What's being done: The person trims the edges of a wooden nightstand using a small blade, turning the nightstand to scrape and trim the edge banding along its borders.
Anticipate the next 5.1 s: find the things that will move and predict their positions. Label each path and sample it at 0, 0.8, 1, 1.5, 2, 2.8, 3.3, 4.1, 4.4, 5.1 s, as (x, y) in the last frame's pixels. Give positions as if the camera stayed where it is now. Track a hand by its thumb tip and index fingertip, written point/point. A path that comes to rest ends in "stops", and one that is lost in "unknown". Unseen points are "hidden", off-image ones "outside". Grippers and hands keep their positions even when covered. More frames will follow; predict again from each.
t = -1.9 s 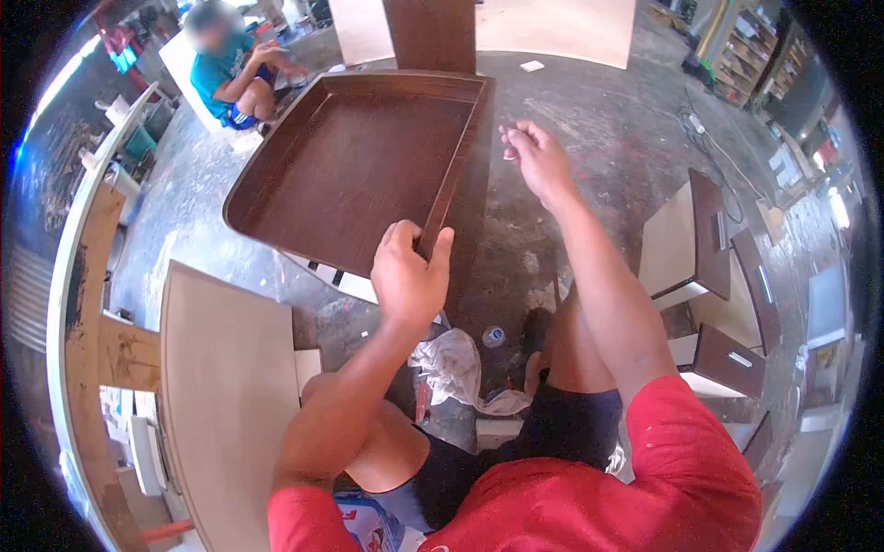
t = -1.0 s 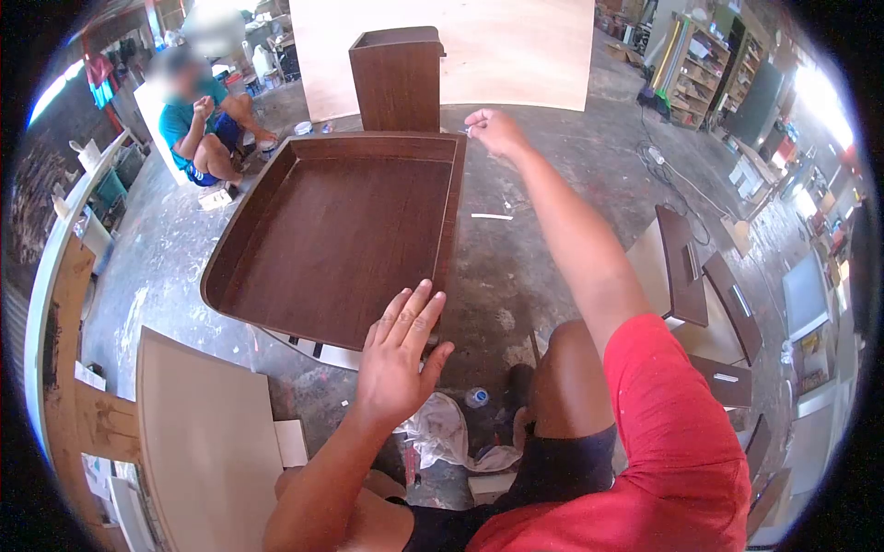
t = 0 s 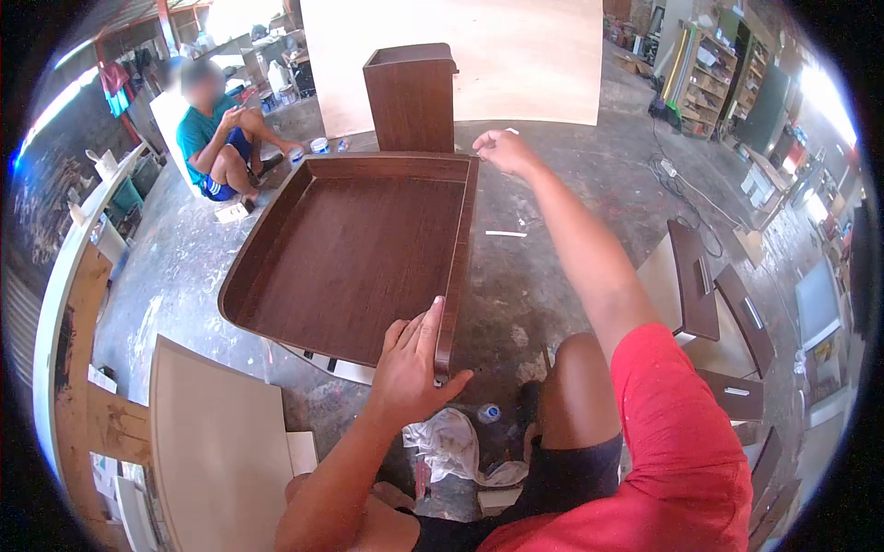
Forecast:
small metal razor blade: (477, 153) (475, 156) (473, 160) (475, 159) (468, 169) (461, 208) (458, 230) (450, 278) (443, 308) (433, 342)
left hand: (466, 374)/(434, 298) (458, 398)/(430, 297) (457, 395)/(430, 296) (457, 396)/(430, 297) (457, 397)/(427, 298) (424, 392)/(399, 304) (398, 367)/(403, 304) stops
right hand: (479, 153)/(477, 150) (478, 156)/(479, 154) (475, 158)/(474, 154) (479, 158)/(478, 154) (478, 172)/(475, 167) (472, 209)/(470, 204) (468, 231)/(466, 225) (461, 279)/(460, 273) (457, 307)/(456, 298) (449, 346)/(449, 336)

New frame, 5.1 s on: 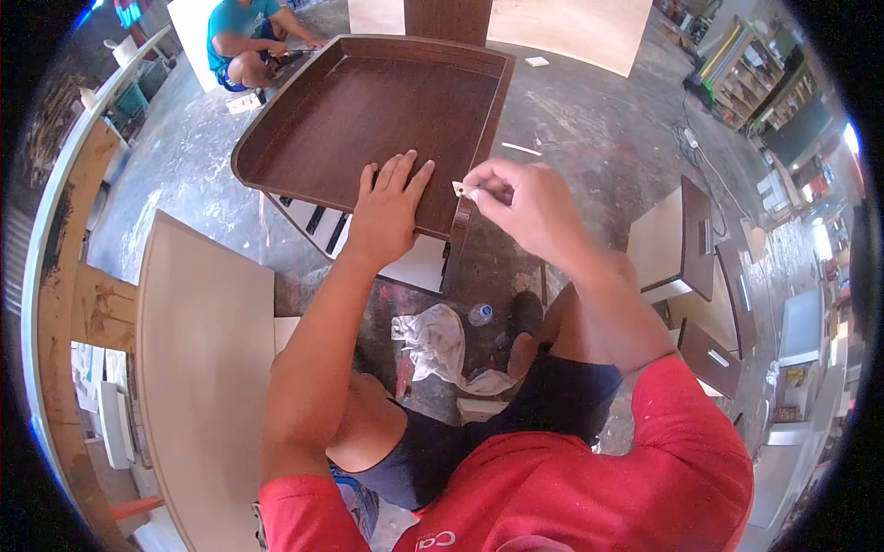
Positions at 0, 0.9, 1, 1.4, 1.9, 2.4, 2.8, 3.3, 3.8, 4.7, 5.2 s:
small metal razor blade: (460, 189) (456, 196) (454, 209) (447, 219) (450, 232) (450, 242) (453, 239) (478, 263) (492, 251) (521, 57) (517, 59)
left hand: (408, 222)/(429, 162) (410, 222)/(428, 163) (412, 221)/(427, 162) (408, 220)/(427, 160) (408, 214)/(425, 163) (408, 217)/(426, 163) (411, 218)/(423, 162) (455, 252)/(434, 165) (470, 199)/(437, 149) (485, 226)/(477, 179) (478, 221)/(470, 179)
right hand: (476, 194)/(476, 186) (473, 203)/(473, 194) (470, 214)/(469, 204) (467, 221)/(464, 216) (465, 235)/(461, 233) (465, 244)/(459, 242) (464, 246)/(459, 243) (480, 275)/(479, 248) (498, 262)/(498, 253) (525, 54)/(521, 50) (516, 56)/(515, 53)

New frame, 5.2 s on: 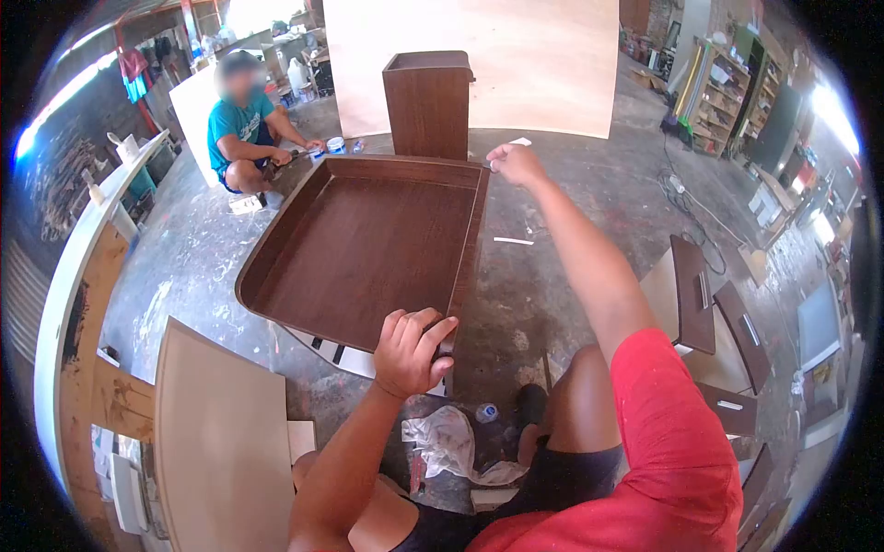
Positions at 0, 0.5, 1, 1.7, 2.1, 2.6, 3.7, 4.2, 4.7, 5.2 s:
small metal razor blade: (492, 166) (487, 178) (475, 213) (463, 264) (450, 311) (442, 339) (435, 363) (440, 376) hidden hidden
left hand: (456, 363)/(449, 319) (456, 362)/(449, 319) (460, 368)/(458, 321) (413, 317)/(420, 287) (405, 310)/(419, 286) (407, 312)/(420, 286) (409, 313)/(420, 289) (410, 314)/(423, 291) (451, 357)/(443, 313) (449, 373)/(419, 292)
right hand: (491, 163)/(490, 159) (486, 179)/(485, 175) (482, 214)/(480, 207) (470, 264)/(470, 256) (462, 314)/(461, 303) (455, 339)/(453, 330) (453, 363)/(446, 364) (455, 381)/(446, 379) (457, 399)/(443, 395) (499, 229)/(502, 221)

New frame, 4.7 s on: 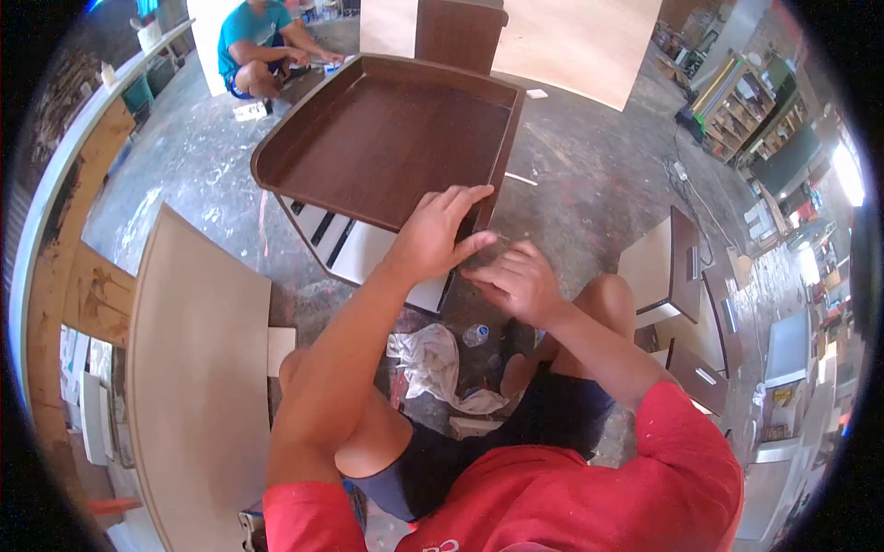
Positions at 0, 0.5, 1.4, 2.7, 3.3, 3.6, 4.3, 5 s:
small metal razor blade: hidden hidden (520, 91) (503, 133) (491, 172) (482, 200) (475, 222) (468, 243)
left hand: (488, 234)/(487, 188) (479, 255)/(462, 168) (480, 246)/(464, 185) (481, 254)/(467, 178) (478, 263)/(466, 176) (446, 198)/(453, 167) (437, 200)/(446, 168) (434, 201)/(445, 169)
right hand: (482, 285)/(471, 276) (536, 138)/(538, 133) (521, 90)/(520, 89) (510, 138)/(510, 134) (498, 175)/(499, 169) (490, 204)/(491, 194) (484, 231)/(484, 216) (477, 253)/(475, 245)

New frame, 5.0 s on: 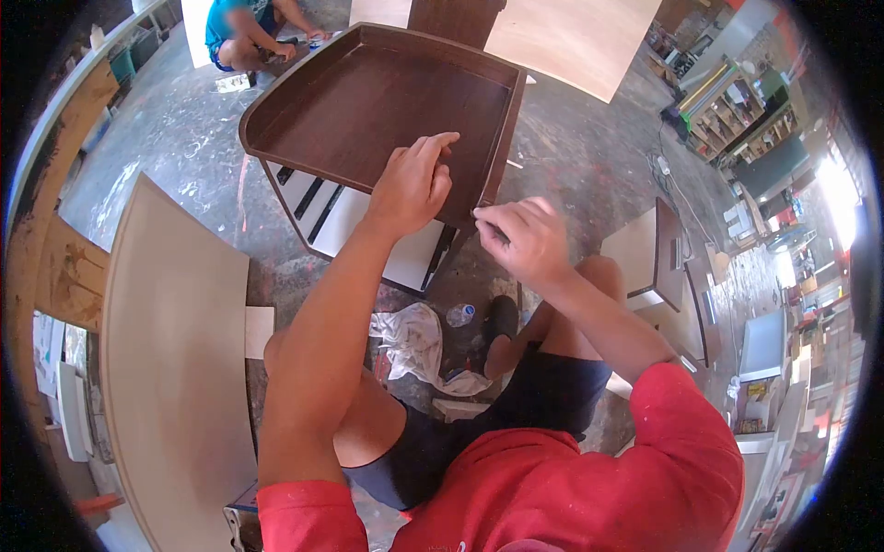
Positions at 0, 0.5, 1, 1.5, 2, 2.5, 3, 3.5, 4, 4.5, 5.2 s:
small metal razor blade: (475, 214) (474, 221) (544, 98) (530, 73) (526, 73) (523, 77) (522, 91) (516, 116) (511, 143) (510, 174) (508, 189)
left hand: (440, 170)/(453, 138) (461, 180)/(458, 137) (488, 214)/(506, 145) (514, 197)/(510, 154) (495, 221)/(509, 152) (489, 227)/(508, 155) (476, 229)/(507, 161) (465, 231)/(502, 158) (444, 223)/(479, 164) (444, 217)/(473, 167) (446, 217)/(472, 168)
right hand: (483, 225)/(484, 215) (482, 235)/(483, 223) (548, 102)/(546, 96) (529, 71)/(524, 72) (526, 73)/(521, 74) (525, 77)/(523, 75) (522, 94)/(520, 91) (516, 122)/(517, 118) (514, 150)/(517, 144) (512, 182)/(520, 170) (509, 198)/(518, 186)

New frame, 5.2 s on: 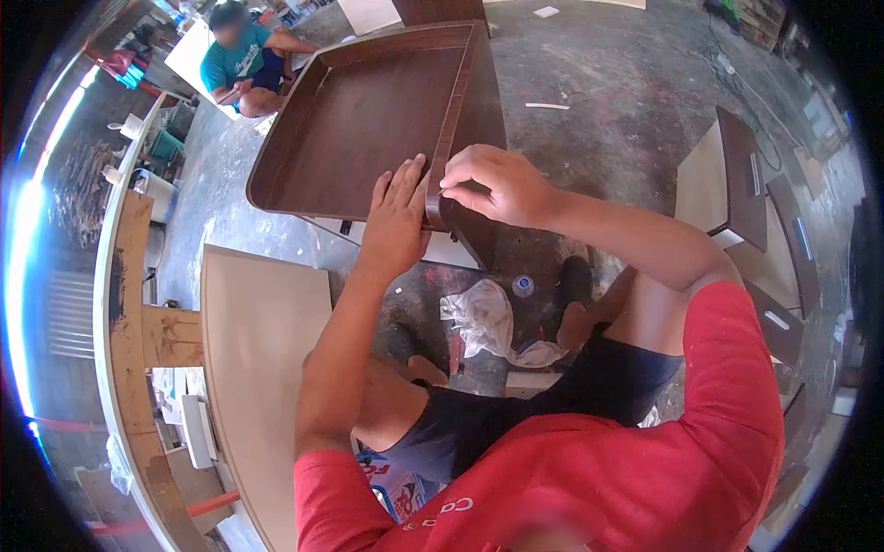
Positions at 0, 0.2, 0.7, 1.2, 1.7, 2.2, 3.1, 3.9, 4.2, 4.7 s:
small metal razor blade: (442, 189) (441, 183) (443, 179) (440, 194) (441, 212) (445, 224) hidden hidden hidden hidden
left hand: (423, 221)/(426, 168) (422, 223)/(427, 170) (421, 224)/(426, 169) (419, 221)/(424, 168) (423, 227)/(429, 168) (426, 232)/(427, 170) (437, 241)/(423, 167) (444, 183)/(430, 152) (438, 230)/(420, 168) (295, 199)/(266, 219)
right hand: (451, 196)/(449, 183) (451, 193)/(449, 179) (451, 185)/(452, 170) (449, 204)/(446, 191) (452, 216)/(447, 207) (459, 227)/(450, 218) (477, 235)/(464, 233) (477, 275)/(470, 259) (475, 252)/(477, 244) (459, 218)/(465, 212)

